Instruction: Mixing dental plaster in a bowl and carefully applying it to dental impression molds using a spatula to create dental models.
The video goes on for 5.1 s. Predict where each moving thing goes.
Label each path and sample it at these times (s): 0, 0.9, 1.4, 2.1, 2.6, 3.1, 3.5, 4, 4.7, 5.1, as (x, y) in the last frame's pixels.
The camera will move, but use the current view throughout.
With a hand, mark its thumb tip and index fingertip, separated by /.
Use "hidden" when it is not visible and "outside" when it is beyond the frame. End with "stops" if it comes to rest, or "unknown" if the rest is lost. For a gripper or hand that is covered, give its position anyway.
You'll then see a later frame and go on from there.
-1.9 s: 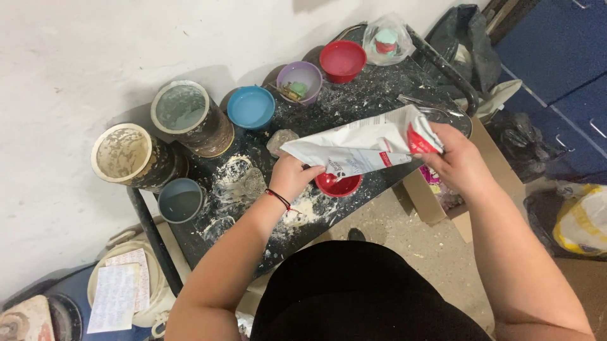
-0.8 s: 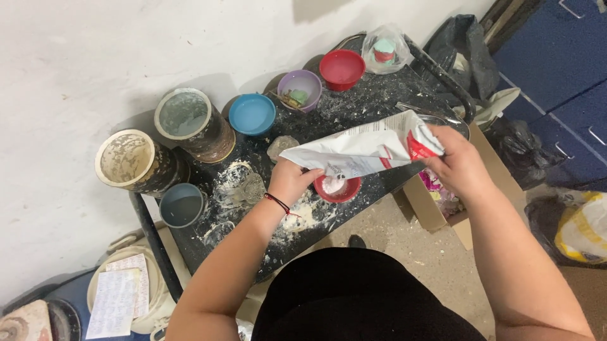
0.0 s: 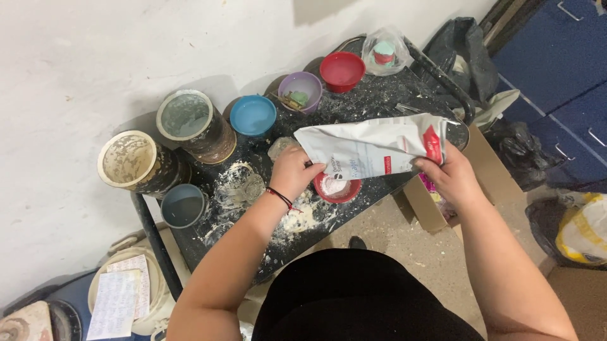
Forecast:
white and red powder bag: (373, 148) (377, 142) (429, 154) outside outside (344, 9) stops
red rubber mixing bowl: (338, 186) (338, 186) (338, 186) (338, 186) (338, 186) (337, 182) (287, 203) (234, 236) (273, 190) (309, 186)
light blue water bowl: (253, 116) (253, 116) (253, 116) (253, 116) (253, 116) (253, 116) (253, 116) (250, 117) (299, 141) (341, 156)
left hand: (326, 166)/(319, 161) (329, 163)/(313, 163) (396, 128)/(388, 123) outside outside (303, 182)/(297, 173) (267, 209)/(273, 197) (212, 251)/(225, 230) (253, 199)/(261, 189) (288, 189)/(294, 180)
right hand: (415, 160)/(425, 151) (420, 157)/(425, 148) (400, 207)/(403, 196) (490, 204)/(485, 198) (454, 183)/(448, 183) (352, 175)/(349, 176) (313, 159)/(306, 170) (262, 137)/(268, 129) (328, 168)/(333, 151) (366, 189)/(378, 173)

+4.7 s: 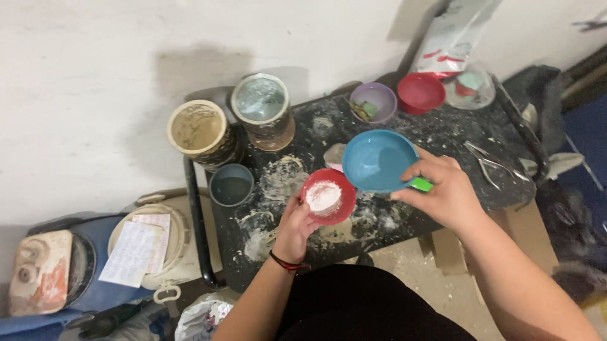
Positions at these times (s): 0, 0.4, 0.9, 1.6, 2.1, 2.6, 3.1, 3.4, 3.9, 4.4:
red rubber mixing bowl: (328, 197) (364, 202) (369, 204) (367, 209) (365, 211) (359, 212) (315, 226) (297, 233) (320, 220) (364, 207)
light blue water bowl: (380, 161) (420, 188) (430, 192) (426, 193) (426, 194) (414, 188) (330, 119) (321, 117) stops
green plastic spatula: (424, 186) (424, 186) (424, 186) (424, 186) (424, 186) (424, 186) (424, 186) (424, 186) (427, 187) (414, 197)
left hand: (307, 200)/(311, 190) (343, 200)/(345, 190) (348, 203)/(351, 193) (345, 206)/(352, 199) (343, 207)/(351, 199) (337, 209)/(346, 200) (292, 232)/(309, 213) (273, 239)/(292, 218) (309, 221)/(317, 187) (342, 198)/(353, 184)
right hand: (394, 193)/(404, 177) (428, 225)/(446, 213) (439, 225)/(459, 218) (434, 230)/(457, 221) (434, 231)/(457, 223) (432, 224)/(445, 213) (333, 144)/(340, 139) (321, 136)/(328, 136) (433, 185)/(436, 177) (441, 203)/(429, 193)

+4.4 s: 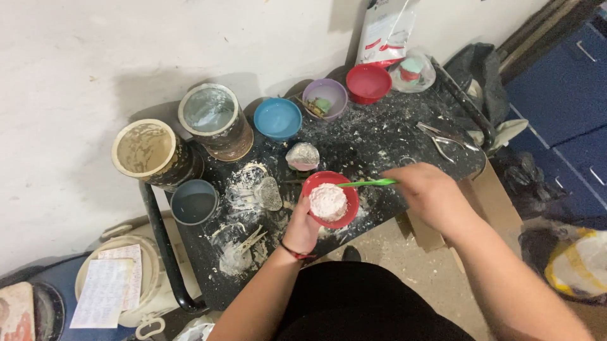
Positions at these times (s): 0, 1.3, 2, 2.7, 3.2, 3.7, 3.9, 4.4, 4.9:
red rubber mixing bowl: (330, 200) (344, 215) (351, 217) (353, 223) (343, 216) (346, 216) (348, 215) (346, 208) (343, 201)
green plastic spatula: (374, 183) (336, 261) (347, 256) (352, 265) (362, 266) (355, 265) (371, 241) (366, 226) (360, 232)
left hand: (308, 195)/(317, 179) (322, 193)/(345, 193) (333, 193)/(355, 194) (331, 196)/(355, 198) (320, 191)/(344, 193) (327, 190)/(353, 193) (333, 194)/(349, 191) (331, 192)/(342, 177) (330, 191)/(335, 172)
right hand: (399, 183)/(387, 176) (371, 212)/(372, 218) (375, 213)/(379, 219) (376, 207)/(376, 214) (382, 220)/(386, 226) (364, 220)/(370, 221) (369, 209)/(387, 205) (369, 207)/(393, 213) (366, 204)/(390, 213)

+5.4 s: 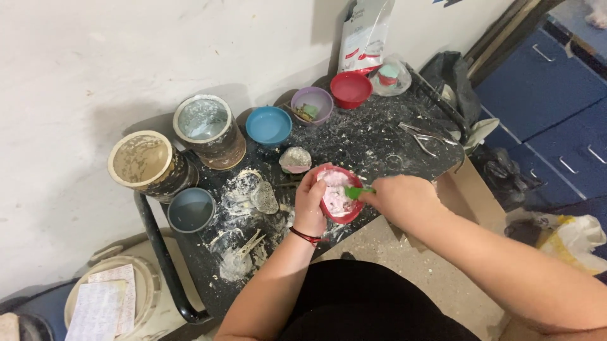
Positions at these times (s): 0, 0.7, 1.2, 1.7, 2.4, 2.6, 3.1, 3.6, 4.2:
red rubber mixing bowl: (339, 194) (331, 191) (335, 193) (334, 190) (340, 191) (339, 194) (334, 190) (329, 187) (306, 211)
green plastic spatula: (359, 192) (357, 206) (360, 194) (352, 191) (354, 190) (363, 178) (364, 179) (351, 202) (322, 216)
left hand: (327, 180)/(330, 167) (322, 175)/(319, 172) (312, 178)/(326, 171) (317, 176)/(321, 169) (334, 177)/(339, 167) (339, 189)/(337, 170) (336, 186)/(321, 171) (312, 183)/(311, 167) (294, 192)/(302, 179)
right hand: (365, 199)/(385, 200) (355, 218)/(366, 223) (376, 202)/(356, 190) (373, 200)/(359, 188) (365, 192)/(360, 184) (368, 183)/(370, 177) (372, 191)/(372, 182) (350, 210)/(352, 206) (342, 226)/(327, 211)

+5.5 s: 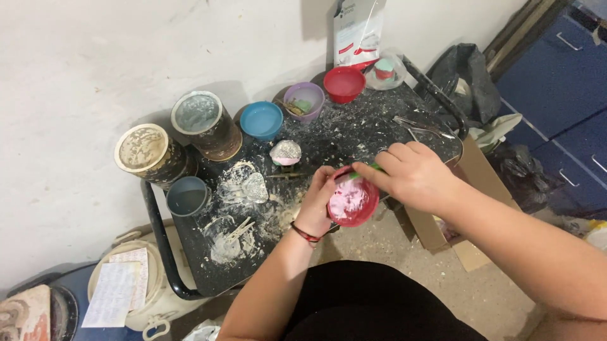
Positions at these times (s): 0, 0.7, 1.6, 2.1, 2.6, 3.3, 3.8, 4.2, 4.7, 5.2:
red rubber mixing bowl: (351, 197) (326, 175) (323, 176) (330, 187) (334, 182) (335, 183) (333, 181) (325, 182) (313, 171) (322, 180)
green plastic spatula: (360, 173) (349, 189) (339, 183) (352, 160) (357, 155) (362, 184) (376, 189) (379, 203) (354, 200) (343, 183)
left hand: (336, 183)/(338, 175) (313, 173)/(303, 164) (324, 173)/(316, 152) (338, 178)/(332, 157) (337, 179)/(322, 161) (310, 166)/(330, 164) (309, 158)/(324, 160) (307, 163)/(311, 162) (279, 156)/(307, 149) (294, 161)/(321, 160)
right hand: (372, 172)/(366, 165) (349, 204)/(352, 194) (350, 193)/(345, 185) (365, 161)/(359, 152) (373, 156)/(366, 144) (384, 186)/(368, 178) (394, 198)/(387, 183) (396, 211)/(395, 217) (362, 211)/(353, 223) (366, 188)/(350, 177)

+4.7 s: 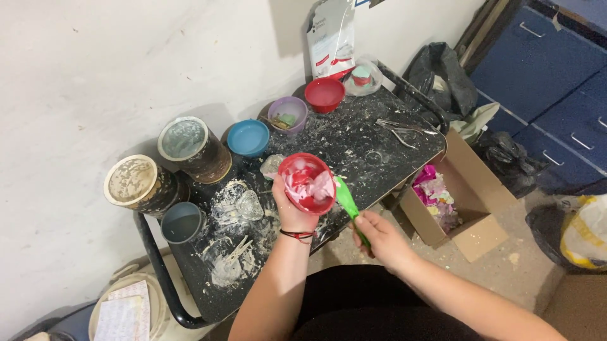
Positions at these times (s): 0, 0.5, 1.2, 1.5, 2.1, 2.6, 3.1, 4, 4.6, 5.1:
red rubber mixing bowl: (307, 184) (316, 191) (319, 199) (325, 203) (350, 200) (338, 184) (341, 186) (340, 179) (345, 189) (340, 185)
green plastic spatula: (351, 207) (337, 193) (359, 204) (357, 194) (343, 176) (347, 174) (347, 178) (357, 197) (381, 180) (371, 175)
left hand: (272, 173)/(299, 162) (287, 176)/(314, 172) (300, 186)/(305, 180) (314, 181)/(322, 176) (335, 183)/(336, 174) (324, 186)/(329, 158) (329, 172)/(332, 159) (329, 171)/(323, 158) (319, 186)/(325, 175) (249, 223)/(233, 194)
right hand: (360, 217)/(352, 230) (361, 195)/(344, 186) (373, 208)/(372, 219) (382, 199)/(374, 188) (357, 173)/(352, 166) (373, 185)/(363, 173) (376, 184)/(366, 177) (362, 210)/(362, 197) (394, 186)/(383, 188) (377, 181)/(371, 187)

